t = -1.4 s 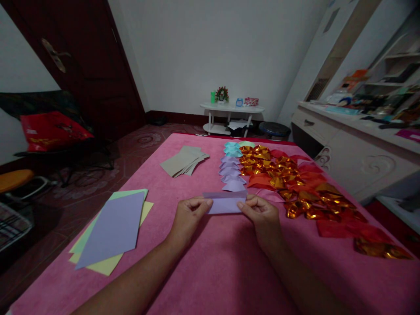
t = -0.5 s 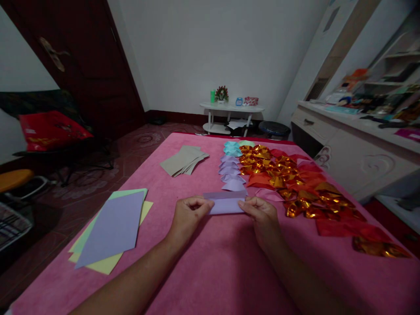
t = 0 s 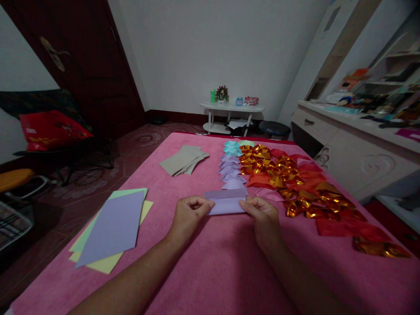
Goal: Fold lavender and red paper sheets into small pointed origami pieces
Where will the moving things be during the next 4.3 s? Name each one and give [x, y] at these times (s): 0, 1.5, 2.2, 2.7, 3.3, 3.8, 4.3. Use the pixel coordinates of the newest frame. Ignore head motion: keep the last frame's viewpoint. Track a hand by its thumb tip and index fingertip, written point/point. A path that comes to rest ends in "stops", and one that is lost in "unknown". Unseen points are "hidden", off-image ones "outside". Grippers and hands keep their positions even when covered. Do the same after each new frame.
folded lavender paper sheet: [226, 202] [215, 208] [216, 211] [217, 212] [212, 208] stops
left hand: [214, 203]/[212, 208] [205, 198]/[203, 197] [207, 202]/[211, 205] [227, 241]/[216, 215] [218, 234]/[223, 226] [218, 226]/[221, 226] [219, 223]/[220, 228]
right hand: [241, 201]/[247, 209] [228, 216]/[233, 213] [226, 224]/[219, 228] [230, 225]/[221, 226] [235, 225]/[224, 225] [234, 222]/[226, 224] [235, 224]/[229, 225]

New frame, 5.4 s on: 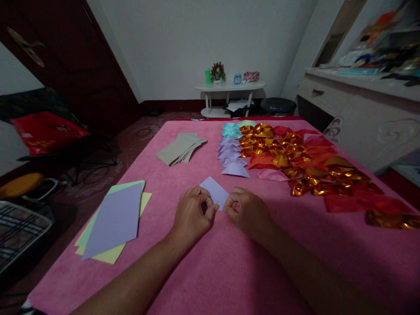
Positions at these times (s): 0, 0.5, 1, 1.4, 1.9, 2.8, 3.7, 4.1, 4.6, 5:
folded lavender paper sheet: [215, 193] [214, 193] [216, 194] [215, 194] [216, 194] [224, 208] [231, 229] [211, 222] [212, 222] [213, 216]
left hand: [217, 206]/[212, 210] [208, 205]/[210, 204] [215, 205]/[217, 207] [216, 206]/[214, 202] [217, 208]/[213, 197] [217, 203]/[213, 215] [225, 209]/[222, 202] [210, 198]/[210, 201] [219, 199]/[225, 201] [211, 247]/[216, 226]
right hand: [230, 206]/[229, 211] [231, 206]/[230, 211] [229, 206]/[228, 184] [228, 208]/[235, 209] [229, 208]/[233, 213] [232, 187]/[230, 190] [226, 204]/[235, 215] [232, 206]/[221, 198] [230, 212]/[219, 216] [235, 223]/[219, 217]

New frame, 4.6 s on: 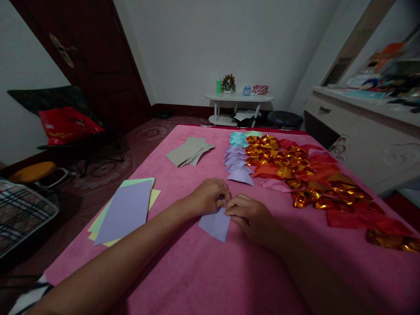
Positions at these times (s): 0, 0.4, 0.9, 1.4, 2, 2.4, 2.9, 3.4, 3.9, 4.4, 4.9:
folded lavender paper sheet: [216, 223] [218, 217] [216, 213] [215, 212] [214, 214] [215, 214] [214, 214] [213, 214] [214, 214] stops
left hand: [224, 202]/[230, 205] [214, 246]/[220, 227] [212, 235]/[217, 229] [211, 236]/[212, 238] [210, 240]/[210, 243] [208, 241]/[214, 240] [208, 245]/[212, 245] [211, 246]/[218, 232] [214, 253]/[218, 237] [213, 243]/[217, 239] [219, 229]/[214, 235]
right hand: [234, 216]/[223, 218] [237, 226]/[223, 219] [228, 230]/[222, 228] [226, 223]/[226, 227] [223, 223]/[226, 226] [228, 227]/[227, 232] [224, 225]/[226, 229] [224, 224]/[226, 228] [223, 225]/[226, 229] [225, 224]/[226, 225] [230, 223]/[226, 219]

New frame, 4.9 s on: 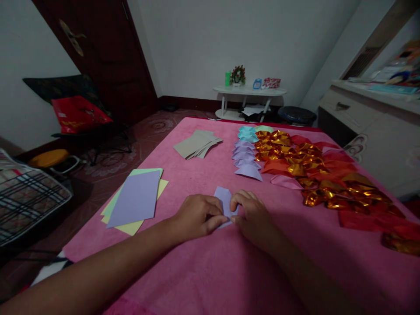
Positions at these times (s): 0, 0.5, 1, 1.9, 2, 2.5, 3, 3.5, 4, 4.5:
folded lavender paper sheet: [224, 205] [220, 216] [219, 217] [229, 209] [228, 208] [227, 209] [226, 204] [225, 200] stops
left hand: [227, 221]/[222, 227] [233, 222]/[232, 195] [235, 214]/[230, 208] [221, 201]/[222, 199] [219, 204]/[223, 203] [213, 215]/[220, 211] [214, 205]/[219, 207] [214, 199]/[216, 200] [215, 200]/[215, 200] [208, 204]/[216, 203]
right hand: [238, 217]/[234, 212] [239, 216]/[237, 209] [236, 217]/[232, 206] [246, 203]/[234, 206] [247, 208]/[234, 207] [247, 227]/[235, 216] [239, 219]/[233, 214] [240, 201]/[239, 212] [239, 201]/[239, 206] [237, 206]/[238, 209]

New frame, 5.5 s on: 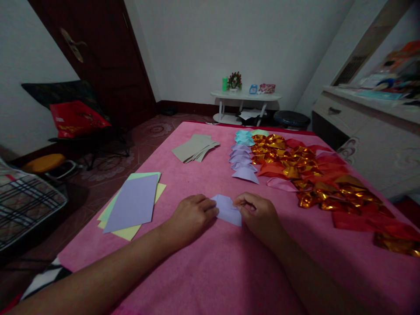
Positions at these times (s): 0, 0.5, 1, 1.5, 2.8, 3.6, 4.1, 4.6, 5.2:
folded lavender paper sheet: [226, 210] [221, 210] stops
left hand: [214, 215]/[217, 212] [217, 225]/[223, 220] [216, 225]/[221, 223] [216, 224]/[225, 215] [223, 224]/[223, 225] [222, 219]/[217, 223] [225, 221]/[222, 209] [222, 219]/[228, 212] [224, 222]/[225, 213]
right hand: [242, 207]/[235, 206] [238, 218]/[227, 221] [235, 216]/[226, 220] [238, 218]/[233, 221] [238, 225]/[236, 227] [235, 226]/[237, 226] [234, 226]/[237, 227] [228, 221]/[235, 225] [238, 230]/[232, 220]

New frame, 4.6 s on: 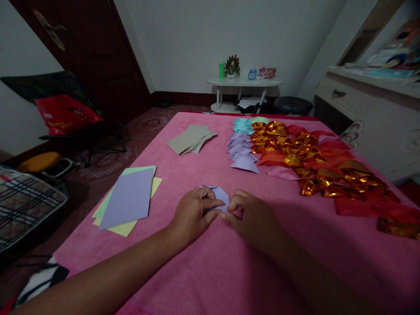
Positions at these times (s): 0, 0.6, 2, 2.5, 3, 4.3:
left hand: [221, 211]/[227, 204] [223, 214]/[224, 205] [221, 213]/[221, 206] [217, 209]/[215, 214] [217, 208]/[217, 211] [196, 198]/[214, 189]
right hand: [227, 213]/[234, 216] [238, 221]/[231, 212] [228, 217]/[231, 212] [230, 217]/[231, 212] [230, 217]/[231, 212] [234, 214]/[224, 210]

